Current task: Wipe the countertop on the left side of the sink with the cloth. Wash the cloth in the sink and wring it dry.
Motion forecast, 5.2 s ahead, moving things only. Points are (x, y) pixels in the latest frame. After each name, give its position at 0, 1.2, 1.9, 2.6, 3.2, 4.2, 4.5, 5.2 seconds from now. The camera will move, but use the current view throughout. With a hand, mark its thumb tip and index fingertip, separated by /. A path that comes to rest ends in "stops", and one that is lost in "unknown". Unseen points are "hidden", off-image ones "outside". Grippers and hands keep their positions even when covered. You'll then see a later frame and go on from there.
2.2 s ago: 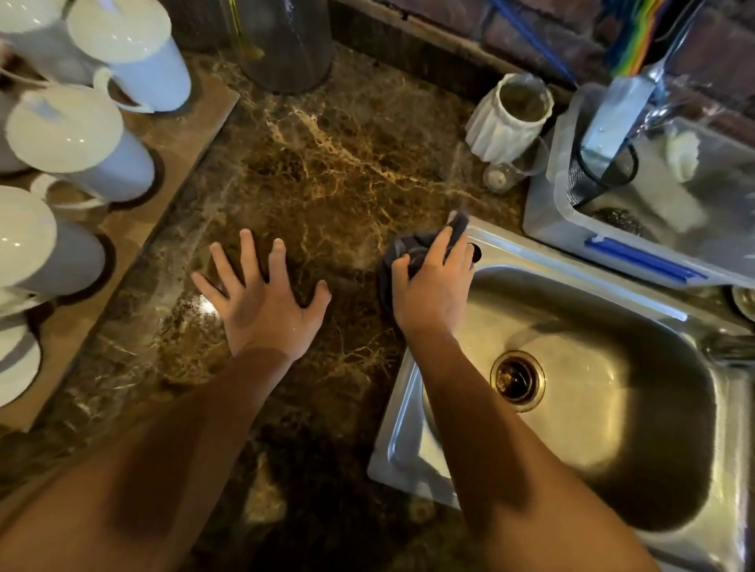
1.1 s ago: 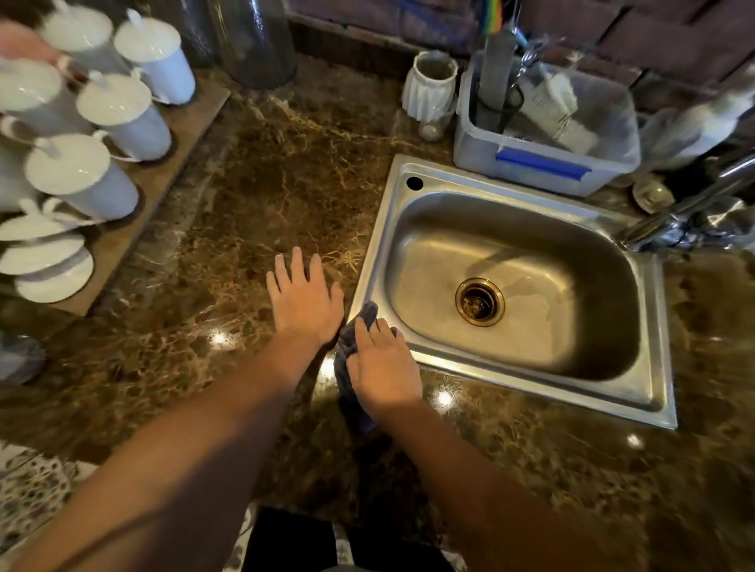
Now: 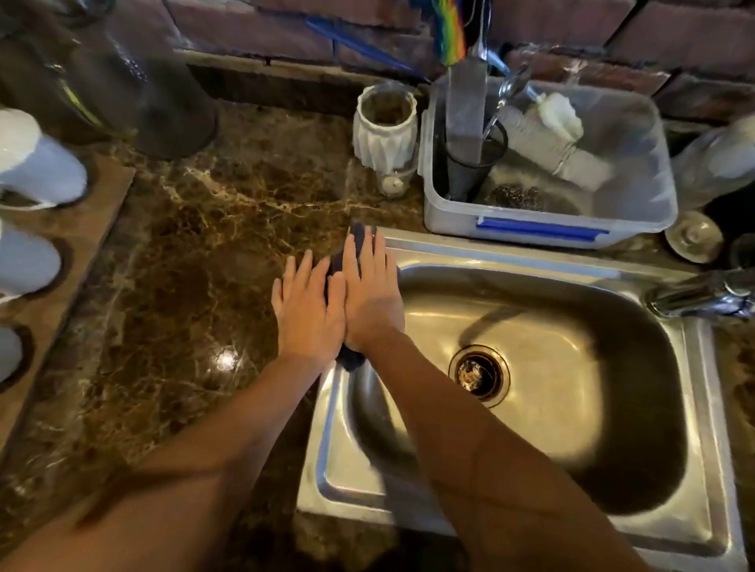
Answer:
dark blue cloth: (352, 277) (588, 300) (586, 489) outside outside (714, 525) (647, 409) (646, 394)
chrome faucet handle: outside outside outside outside outside outside (751, 305) outside
left hand: (330, 270)/(323, 255) (426, 310)/(408, 243) (607, 569)/(564, 463) outside outside outside/(736, 446) (669, 365)/(645, 349) (635, 325)/(651, 333)
right hand: (341, 283)/(357, 238) (606, 316)/(629, 274) (619, 488)/(612, 434) outside outside outside outside outside

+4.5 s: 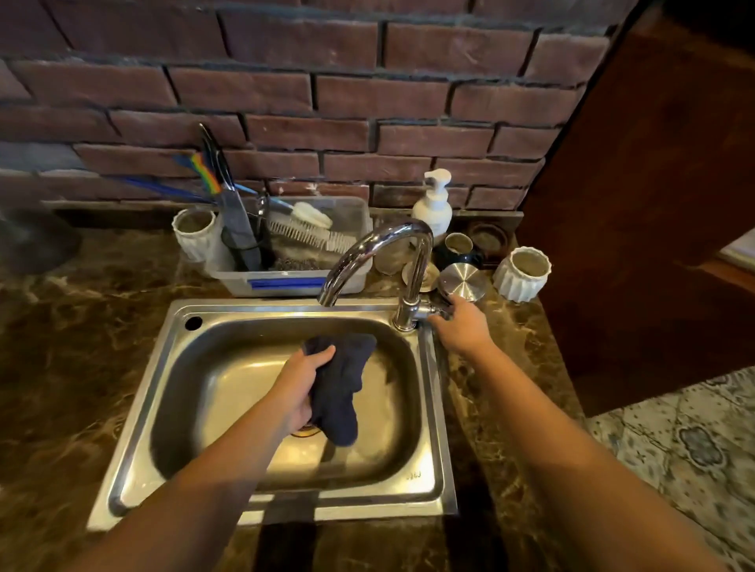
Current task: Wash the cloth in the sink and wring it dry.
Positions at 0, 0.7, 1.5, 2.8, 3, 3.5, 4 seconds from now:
dark blue cloth: (339, 383) (321, 369) (308, 391) (324, 384) (311, 394) (315, 374) (292, 376)
left hand: (338, 349)/(339, 345) (295, 323)/(323, 330) (307, 352)/(316, 350) (304, 343)/(313, 347) (298, 358)/(307, 356) (262, 355)/(268, 360) (276, 341)/(274, 338)
right hand: (430, 314)/(443, 305) (455, 317)/(460, 306) (310, 354)/(299, 360) (311, 353)/(304, 353) (317, 350)/(309, 348) (379, 331)/(363, 331) (323, 358)/(304, 382)

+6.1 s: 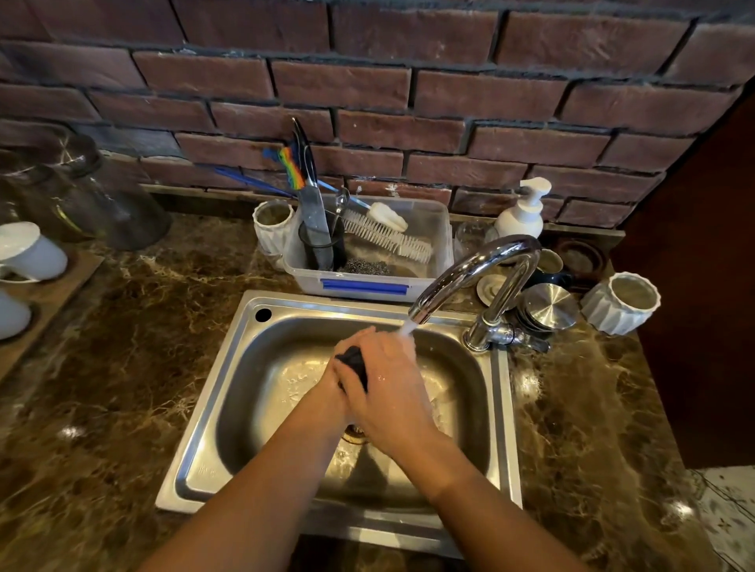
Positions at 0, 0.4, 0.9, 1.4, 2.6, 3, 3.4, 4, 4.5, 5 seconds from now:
dark blue cloth: (353, 364) (381, 396) (388, 396) (372, 381) (388, 376) (398, 387) (397, 384) (381, 340) (373, 365) (361, 471)
left hand: (367, 360)/(371, 343) (397, 353)/(399, 361) (373, 354)/(381, 362) (364, 339)/(400, 349) (377, 336)/(409, 334) (401, 336)/(407, 349) (402, 339)/(385, 337) (390, 313)/(397, 340) (388, 325)/(386, 352) (383, 481)/(398, 430)
right hand: (339, 359)/(343, 347) (404, 360)/(404, 383) (394, 355)/(381, 362) (381, 367)/(384, 343) (531, 363)/(549, 342) (448, 368)/(437, 366) (411, 338)/(371, 349) (392, 355)/(365, 349) (374, 340)/(345, 345) (345, 394)/(358, 409)

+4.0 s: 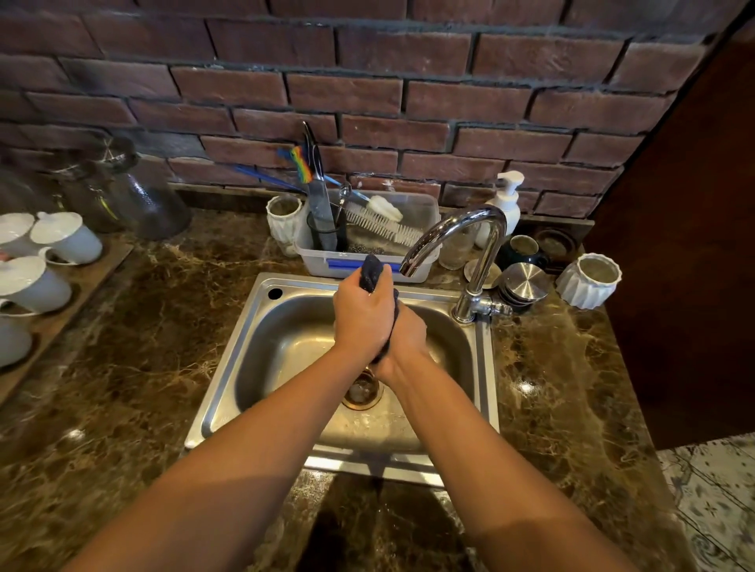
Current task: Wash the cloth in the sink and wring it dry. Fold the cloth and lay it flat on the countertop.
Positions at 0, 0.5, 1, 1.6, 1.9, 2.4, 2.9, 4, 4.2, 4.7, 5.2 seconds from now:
dark blue cloth: (377, 289) (371, 302) (361, 382) (373, 311) (382, 327) (384, 351) (389, 338) (330, 505) outside outside outside
left hand: (385, 265)/(390, 284) (383, 266)/(381, 287) (378, 384)/(390, 354) (390, 366)/(395, 349) (388, 342)/(366, 344) (376, 357)/(364, 368) (383, 344)/(365, 351) (346, 553)/(317, 499) outside outside outside
right hand: (387, 305)/(365, 299) (372, 287)/(349, 290) (349, 322)/(359, 336) (344, 281)/(345, 272) (374, 291)/(367, 296) (384, 323)/(378, 323) (390, 324)/(385, 321) (334, 525)/(327, 469) outside outside unknown

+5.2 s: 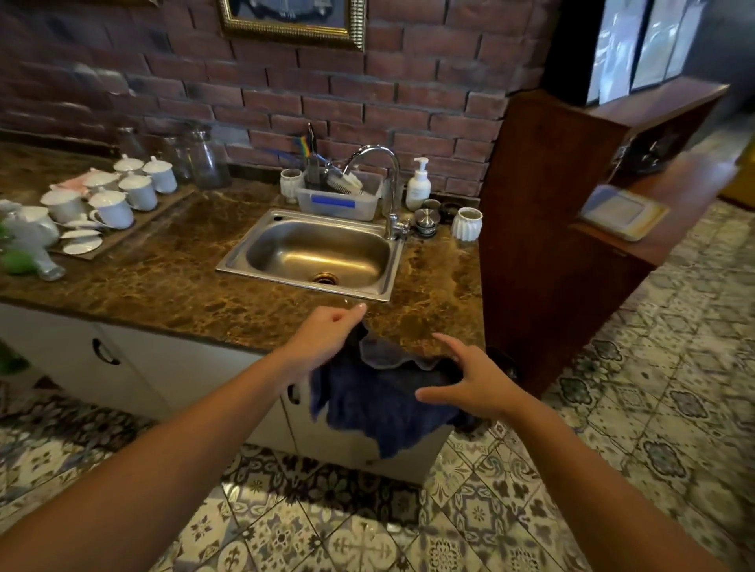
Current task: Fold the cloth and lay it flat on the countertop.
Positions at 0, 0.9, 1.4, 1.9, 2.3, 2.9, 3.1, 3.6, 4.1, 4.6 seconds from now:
dark blue cloth: (383, 392) (446, 335) (463, 204) (431, 345) (433, 334) (438, 332) (437, 333) (433, 285) (440, 297) (433, 300)
left hand: (365, 304)/(364, 337) (400, 295)/(400, 299) (415, 209)/(416, 201) (370, 363)/(373, 360) (389, 316)/(395, 317) (389, 327)/(388, 324) (384, 327)/(384, 330) (444, 257)/(447, 244) (418, 308)/(418, 305) (410, 261)/(407, 264)
right hand: (411, 391)/(424, 336) (502, 279)/(500, 286) (516, 193)/(512, 196) (463, 393)/(466, 403) (479, 343)/(481, 346) (485, 373)/(492, 372) (487, 370)/(495, 370) (452, 258)/(448, 244) (457, 258)/(457, 257) (472, 276)/(473, 275)

